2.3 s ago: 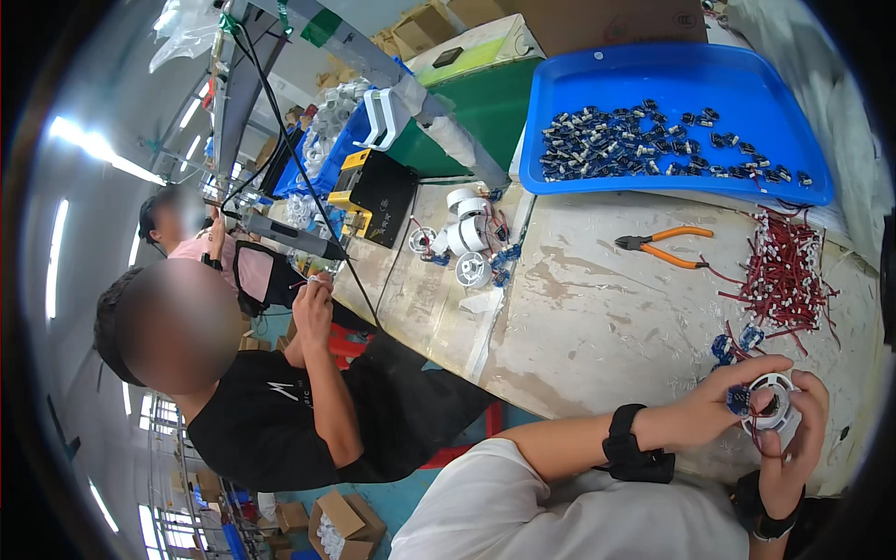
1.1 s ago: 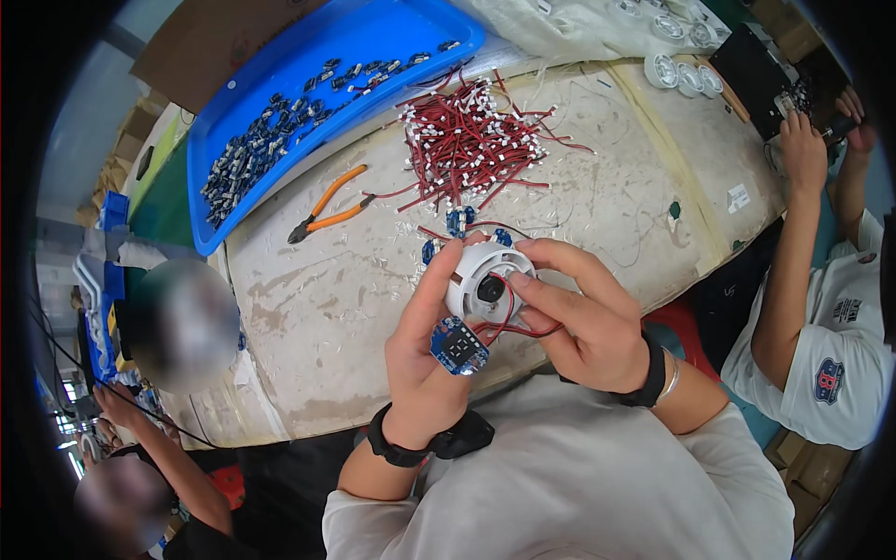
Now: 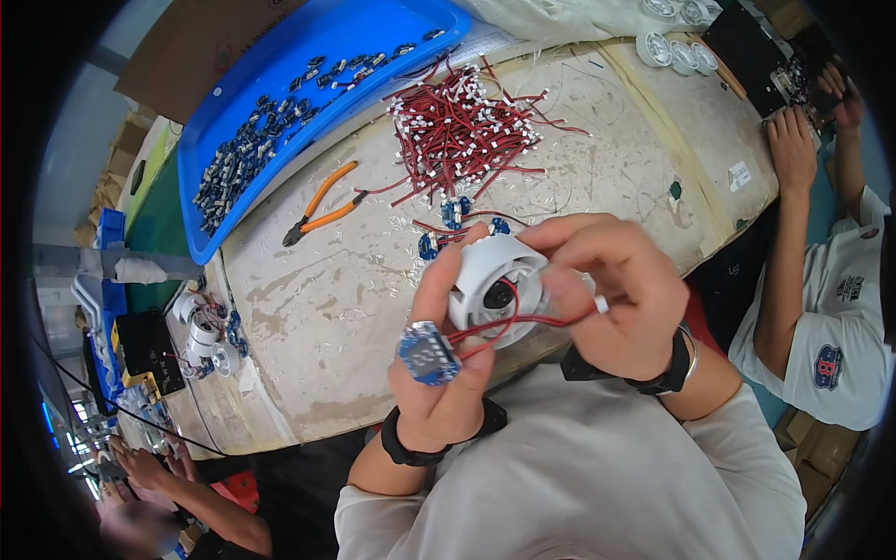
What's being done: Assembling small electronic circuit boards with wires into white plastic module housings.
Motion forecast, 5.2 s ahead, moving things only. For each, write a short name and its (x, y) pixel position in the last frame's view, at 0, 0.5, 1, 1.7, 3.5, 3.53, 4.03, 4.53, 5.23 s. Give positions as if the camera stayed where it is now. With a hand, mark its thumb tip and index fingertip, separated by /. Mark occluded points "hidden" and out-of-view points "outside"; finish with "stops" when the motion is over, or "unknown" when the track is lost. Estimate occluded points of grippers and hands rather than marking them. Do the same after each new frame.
white round plastic housing: (498, 290) (500, 279) (511, 290) (505, 295) (245, 338) stops
blue circuit board with red wires: (427, 353) (429, 327) (494, 390) (522, 370) hidden hidden hidden hidden hidden
white round plastic housing: (654, 49) (654, 49) (654, 49) (654, 49) (611, 106) (611, 107) (588, 141) (560, 294) (560, 275)
blue circuit board with red wires: hidden hidden hidden hidden (430, 251) (426, 256) (379, 296) (504, 306) (514, 343)
left hand: (480, 351)/(442, 240) (468, 357)/(444, 221) (453, 335)/(471, 240) (478, 314)/(479, 249) (427, 264)/(417, 246) (423, 267)/(413, 249) (363, 294)/(363, 266) (495, 310)/(497, 273) (506, 345)/(518, 311)
right hand: (544, 285)/(559, 259) (568, 351)/(555, 296) (523, 373)/(513, 298) (521, 328)/(515, 301) (621, 91)/(634, 72) (614, 93)/(627, 73) (612, 130)/(603, 120) (535, 297)/(537, 290) (550, 320)/(559, 317)

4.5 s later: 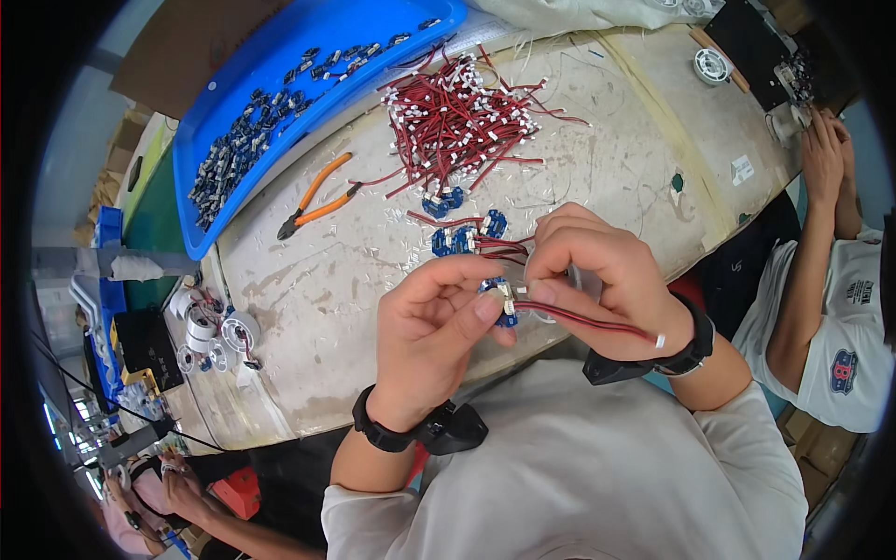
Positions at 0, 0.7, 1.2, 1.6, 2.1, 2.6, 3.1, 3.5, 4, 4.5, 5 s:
white round plastic housing: (556, 290) (557, 273) (567, 290) (555, 286) (489, 291) (496, 301) (500, 299) (493, 287) (487, 282) (388, 282) (243, 309)
blue circuit board with red wires: (498, 301) (509, 340) (514, 349) (514, 345) (439, 356) (463, 367) (512, 382) (509, 352) (509, 349) (457, 323) hidden
left hand: (489, 305)/(492, 267) (500, 342)/(512, 306) (512, 344)/(519, 318) (475, 336)/(494, 277) (435, 269)/(477, 228) (460, 308)/(482, 241) (463, 310)/(482, 238) (467, 326)/(456, 232) (472, 318)/(457, 241) (353, 304)/(350, 245) (244, 296)/(236, 280)
right hand: (531, 292)/(533, 285) (546, 316)/(556, 314) (560, 358)/(550, 329) (556, 351)/(556, 316) (533, 306)/(524, 278) (550, 313)/(496, 291) (565, 315)/(542, 304) (545, 312)/(530, 281) (521, 318)/(511, 294) (549, 302)/(534, 276) (575, 285)/(565, 271)

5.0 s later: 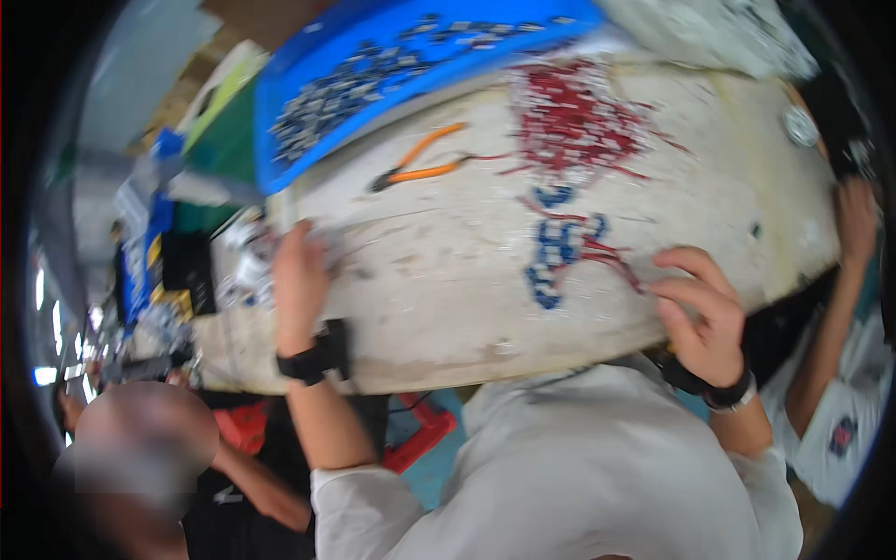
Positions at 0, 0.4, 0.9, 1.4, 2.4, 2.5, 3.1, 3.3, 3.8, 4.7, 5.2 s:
small blue circuit board: hidden hidden hidden hidden (390, 28) (373, 57) (611, 308) (607, 304) (598, 293) (592, 299) (589, 297)
small blue circuit board: hidden hidden hidden hidden (486, 21) (487, 18) (571, 217) (571, 217) (571, 217) (571, 217) hidden
red wire with white connectors: hidden hidden hidden hidden hidden hidden hidden hidden (584, 158) (604, 269) (616, 302)
left hand: (314, 242)/(308, 224) (390, 254)/(380, 223) (556, 264)/(547, 224) (390, 36)/(382, 27) (363, 29)/(381, 6) (343, 63)/(362, 32) (587, 305)/(605, 287) (589, 304)/(614, 289) (577, 301)/(593, 281) (580, 292)/(589, 271) (588, 301)/(595, 276)
right hand: (662, 303)/(659, 288) (636, 293)/(638, 279) (602, 262)/(603, 255) (638, 278)/(638, 263) (487, 22)/(489, 19) (493, 17)/(494, 15) (614, 209)/(598, 186) (585, 179)/(579, 171) (605, 189)/(599, 186) (625, 298)/(622, 274) (630, 307)/(631, 295)

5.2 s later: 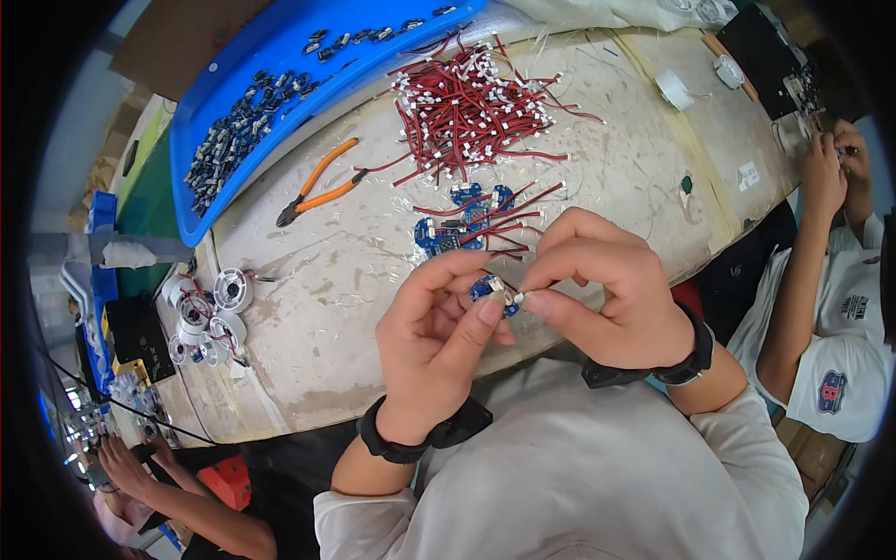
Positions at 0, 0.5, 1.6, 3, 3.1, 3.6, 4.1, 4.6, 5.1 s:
small blue circuit board: (494, 295) (504, 315) (433, 304) (510, 317) (517, 320) (495, 325) (470, 330) (550, 374) (606, 384)
red wire with white connectors: (524, 297) (530, 307) (509, 286) (588, 359) (550, 330) hidden hidden hidden (563, 359)
white round plastic housing: (673, 90) (673, 90) (673, 90) hidden hidden (554, 281) (527, 306) (519, 290) (526, 300)
left hand: (494, 300)/(497, 272) (506, 320)/(504, 290) (445, 303)/(437, 278) (508, 318)/(511, 288) (513, 321)/(514, 294) (532, 331)/(536, 317) (478, 266)/(524, 234) (476, 277)/(505, 226) (487, 294)/(505, 234)
right hand: (542, 298)/(539, 286) (544, 314)/(549, 305) (696, 127)/(695, 107) (548, 308)/(546, 307) (553, 309)/(554, 310) (564, 324)/(568, 323) (563, 331)/(547, 305) (549, 314)/(535, 277) (552, 334)/(529, 306)

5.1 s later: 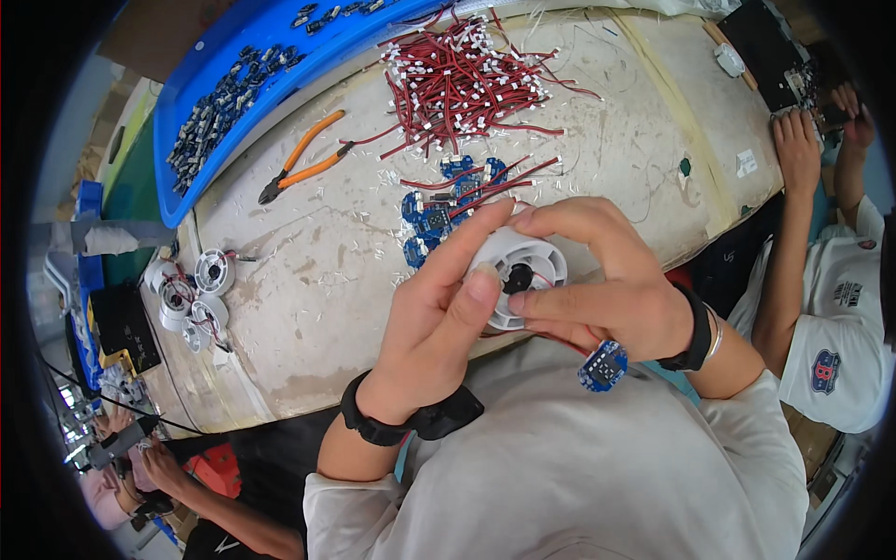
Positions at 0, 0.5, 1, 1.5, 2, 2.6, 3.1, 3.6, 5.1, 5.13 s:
small blue circuit board: (603, 367) hidden hidden hidden (334, 244) (284, 296) (271, 301) stops
red wire with white connectors: (560, 340) (509, 334) (527, 344) (516, 336) hidden hidden hidden hidden hidden hidden
white round plastic housing: (519, 277) (510, 270) (508, 269) (502, 256) (259, 276) (230, 280) (223, 289) stops
white round plastic housing: hidden hidden (675, 87) (675, 87) (675, 87) (685, 96) (630, 193) (625, 192) (557, 313) (560, 296)
blue circuit board with red wires: hidden hidden hidden hidden hidden hidden (408, 199) (431, 147) (525, 308) (525, 305)
left hand: (480, 269)/(498, 208) (480, 262)/(493, 200) (480, 262)/(483, 200) (460, 250)/(479, 188) (209, 294)/(240, 237) (225, 269)/(222, 261) (380, 203)/(378, 183) (424, 160)/(409, 149) (518, 311)/(518, 264) (516, 311)/(511, 251)
right hand: (548, 314)/(524, 282) (541, 299)/(549, 263) (526, 284)/(532, 259) (555, 295)/(532, 258) (713, 163)/(707, 146) (695, 85)/(685, 74) (635, 171)/(634, 162) (636, 180)/(635, 173) (562, 305)/(571, 299) (562, 308)/(572, 300)

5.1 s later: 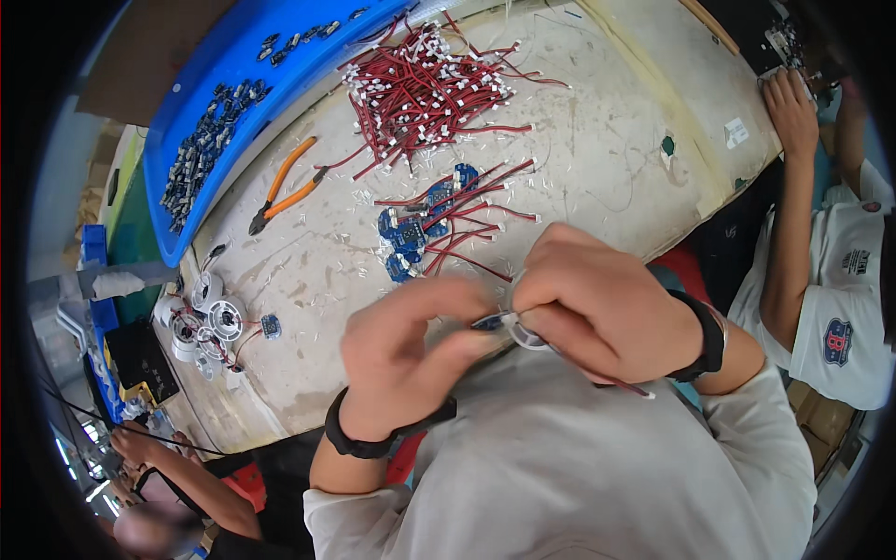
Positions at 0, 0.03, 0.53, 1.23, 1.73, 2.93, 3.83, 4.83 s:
white round plastic housing: (529, 322) (530, 305) (500, 288) (481, 289) (489, 287) (260, 328) (243, 309) (243, 309)
blue circuit board with red wires: (491, 321) (492, 318) (468, 355) (483, 378) (512, 347) (281, 392) (257, 354) (257, 354)
white round plastic housing: hidden hidden hidden hidden hidden (527, 171) (562, 199) (527, 260)
blue circuit board with red wires: hidden hidden hidden hidden hidden (442, 198) (436, 190) (483, 266)
left hand: (485, 325)/(479, 278) (479, 326)/(470, 266) (448, 261)/(490, 215) (449, 274)/(469, 230) (489, 297)/(474, 231) (217, 308)/(239, 284) (429, 198)/(420, 176) (473, 296)/(466, 235)
right hand: (533, 314)/(538, 308) (531, 318)/(537, 310) (532, 299)/(514, 265) (565, 304)/(548, 275) (529, 313)/(536, 286) (597, 167)/(592, 134) (587, 182)/(582, 177) (530, 260)/(524, 248)

